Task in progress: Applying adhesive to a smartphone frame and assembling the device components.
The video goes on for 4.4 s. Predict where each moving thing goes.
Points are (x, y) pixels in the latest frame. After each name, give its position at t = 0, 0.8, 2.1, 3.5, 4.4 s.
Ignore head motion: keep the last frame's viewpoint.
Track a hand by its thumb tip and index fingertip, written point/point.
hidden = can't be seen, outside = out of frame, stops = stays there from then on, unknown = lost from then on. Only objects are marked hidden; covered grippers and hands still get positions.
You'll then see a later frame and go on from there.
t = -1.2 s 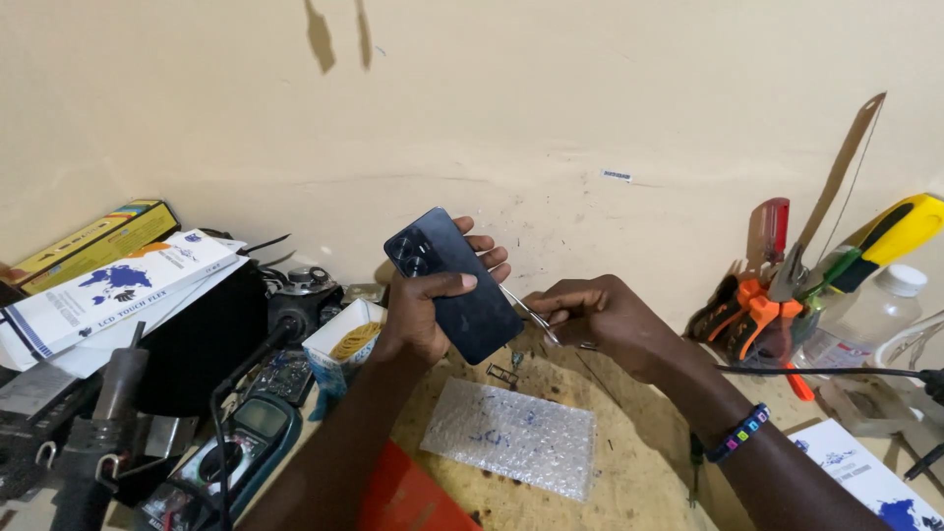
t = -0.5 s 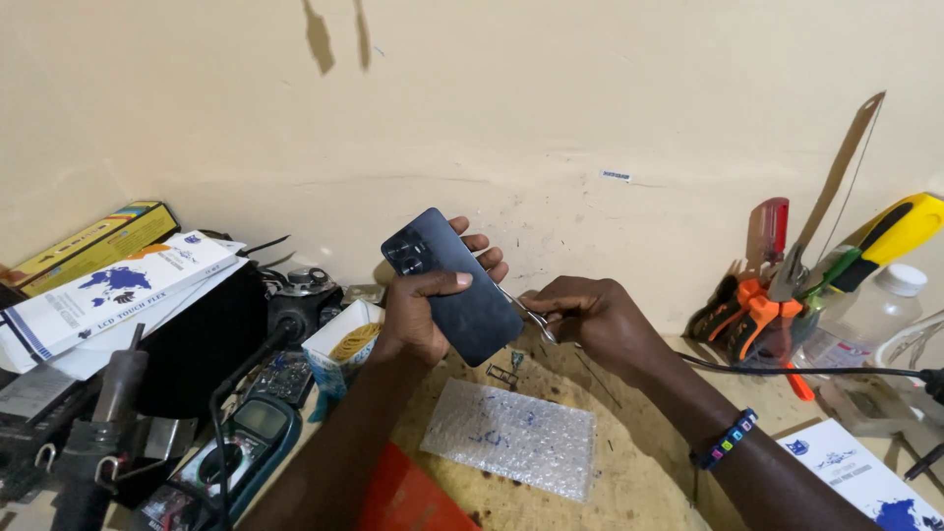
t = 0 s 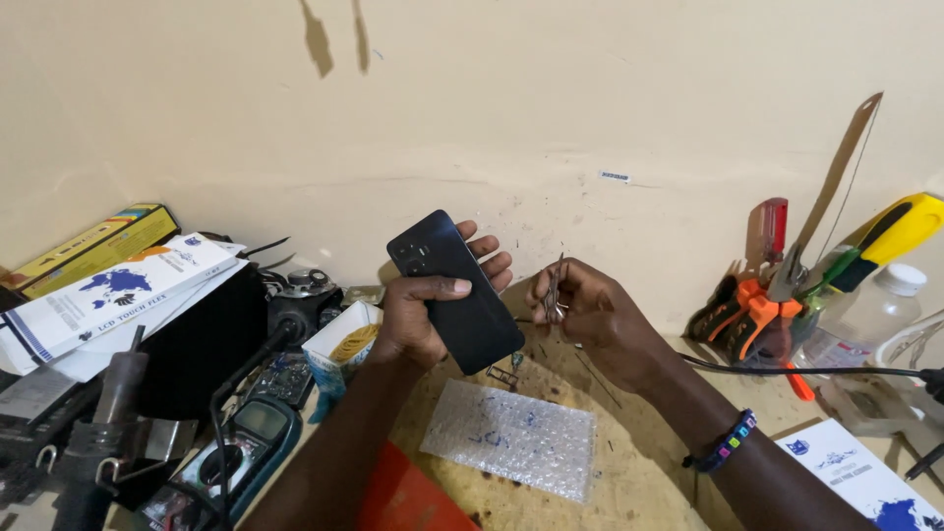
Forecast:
dark blue smartphone: (454, 292) (478, 304) (463, 296) (471, 305) (467, 306)
metal tweezers: (553, 292) (652, 354) stops
left hand: (466, 294)/(471, 226) (497, 312)/(503, 244) (477, 287)/(480, 232) (477, 269)/(494, 245) (462, 257)/(485, 244)
right hand: (554, 332)/(530, 295) (532, 307)/(529, 315) (522, 307)/(506, 293) (519, 313)/(519, 312) (509, 324)/(508, 312)

